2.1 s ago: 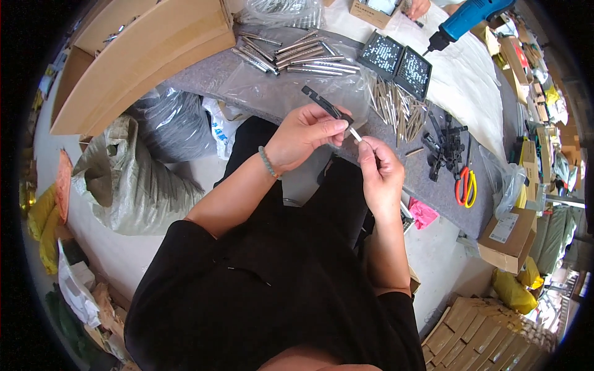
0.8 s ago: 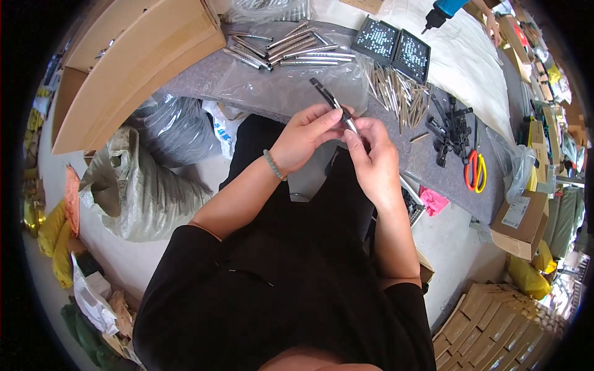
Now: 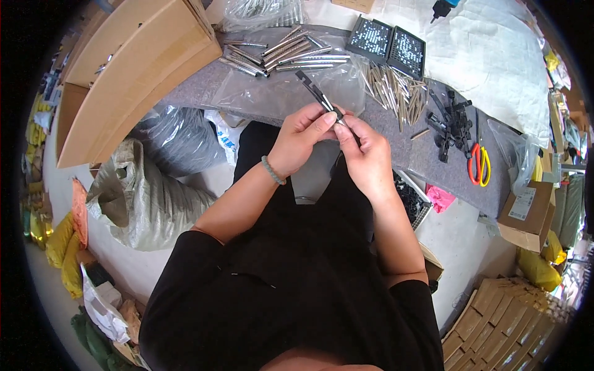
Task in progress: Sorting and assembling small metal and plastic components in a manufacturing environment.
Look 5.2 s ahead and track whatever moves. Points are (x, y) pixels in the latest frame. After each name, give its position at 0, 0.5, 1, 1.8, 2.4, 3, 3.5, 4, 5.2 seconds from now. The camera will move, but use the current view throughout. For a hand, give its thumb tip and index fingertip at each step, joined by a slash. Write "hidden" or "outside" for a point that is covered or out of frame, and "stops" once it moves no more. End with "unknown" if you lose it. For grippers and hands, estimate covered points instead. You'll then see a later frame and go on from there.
black plastic and metal rod assembly: (328, 106) (322, 102) (323, 105) (392, 121) (501, 151) (497, 163) stops
empty clear plastic bag: (518, 162) (518, 162) (518, 162) (518, 162) (518, 162) (505, 167) (536, 158) (532, 132) (528, 144)
left hand: (330, 115)/(343, 111) (326, 113)/(343, 107) (325, 113)/(341, 109) (353, 139)/(359, 121) (327, 136)/(334, 125) (327, 134)/(335, 128) (325, 126)/(332, 121) (318, 131)/(325, 125) (316, 130)/(322, 123)
right hand: (340, 125)/(340, 121) (342, 128)/(349, 115) (340, 128)/(343, 119) (391, 141)/(399, 135) (496, 171)/(501, 166) (482, 165)/(501, 177) (551, 160)/(550, 163) (551, 148)/(549, 152) (510, 160)/(516, 160)

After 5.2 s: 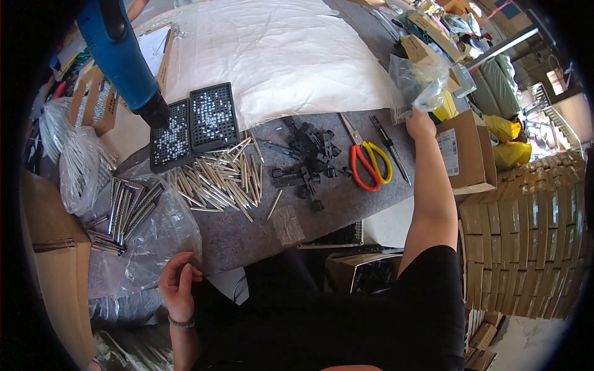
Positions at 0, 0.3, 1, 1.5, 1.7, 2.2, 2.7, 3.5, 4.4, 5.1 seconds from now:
red and yellow scissors: (365, 155) (365, 155) (377, 153) (371, 162) stops
clear bag of white rods: (85, 169) (85, 169) (85, 169) (85, 169) (85, 169) (85, 169) (85, 169) (85, 169) (81, 151) (98, 129)
left hand: (188, 268)/(188, 256) (189, 264)/(190, 251) (195, 257)/(196, 248) (192, 260)/(194, 250) (191, 263)/(193, 253) (195, 261)/(195, 251) (155, 250)/(149, 239) (98, 273)/(86, 270) (89, 182)/(68, 173) (90, 154)/(82, 147)
right hand: (407, 114)/(413, 107) (403, 129)/(405, 122) (383, 169)/(392, 161) (395, 109)/(406, 119) (401, 86)/(400, 88) (293, 136)/(301, 116) (258, 172)/(248, 148) (173, 228)/(168, 211) (106, 157)/(103, 156) (117, 159)/(106, 150)

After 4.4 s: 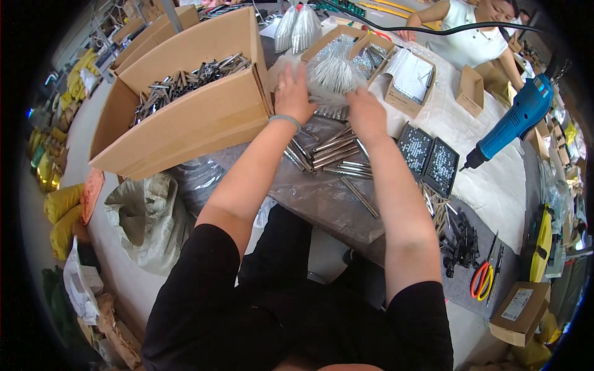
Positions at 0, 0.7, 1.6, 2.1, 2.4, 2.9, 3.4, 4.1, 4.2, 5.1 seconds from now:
clear bag of white rods: (334, 77) (368, 84) (363, 77) (358, 83) (357, 85) (359, 77) (352, 93) stops
thin white rod: hidden hidden hidden hidden hidden hidden (375, 164) (389, 225) (397, 221) (377, 224)
shiny metal tube: (359, 198) (359, 198) (359, 198) (359, 198) (359, 198) (359, 198) (359, 198) (359, 198) (363, 199) (350, 217)
left hand: (313, 100)/(303, 74) (345, 90)/(328, 73) (347, 102)/(340, 97) (336, 101)/(332, 99) (330, 108)/(323, 100) (338, 104)/(335, 96) (374, 144)/(380, 145) (359, 214)/(363, 208) (358, 199)/(366, 190) (372, 217)/(379, 213)
right hand: (354, 107)/(351, 103) (376, 123)/(373, 107) (366, 106)/(365, 102) (355, 111)/(362, 113) (344, 113)/(349, 111) (359, 91)/(359, 97) (379, 173)/(367, 177) (397, 243)/(395, 239) (404, 241)/(403, 236) (383, 239)/(386, 235)

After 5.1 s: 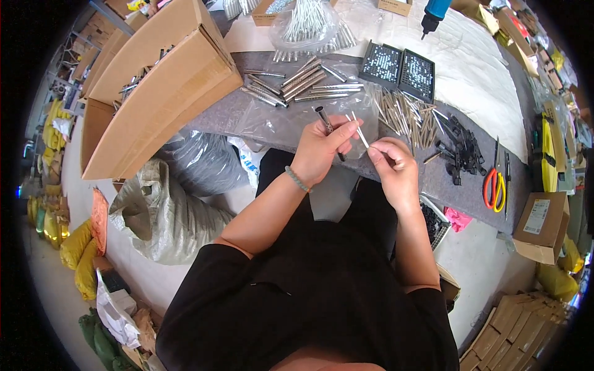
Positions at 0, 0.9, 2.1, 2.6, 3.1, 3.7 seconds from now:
shiny metal tube: (329, 132) (310, 111) (337, 115) (336, 115) (339, 117) (348, 123)
left hand: (352, 126)/(359, 122) (297, 96)/(308, 86) (327, 102)/(346, 112) (330, 104)/(343, 112) (338, 108)/(348, 115) (357, 121)/(365, 123)
right hand: (373, 150)/(375, 146) (370, 162)/(372, 159) (364, 136)/(368, 127) (375, 145)/(382, 123) (378, 141)/(378, 133) (370, 148)/(377, 128)

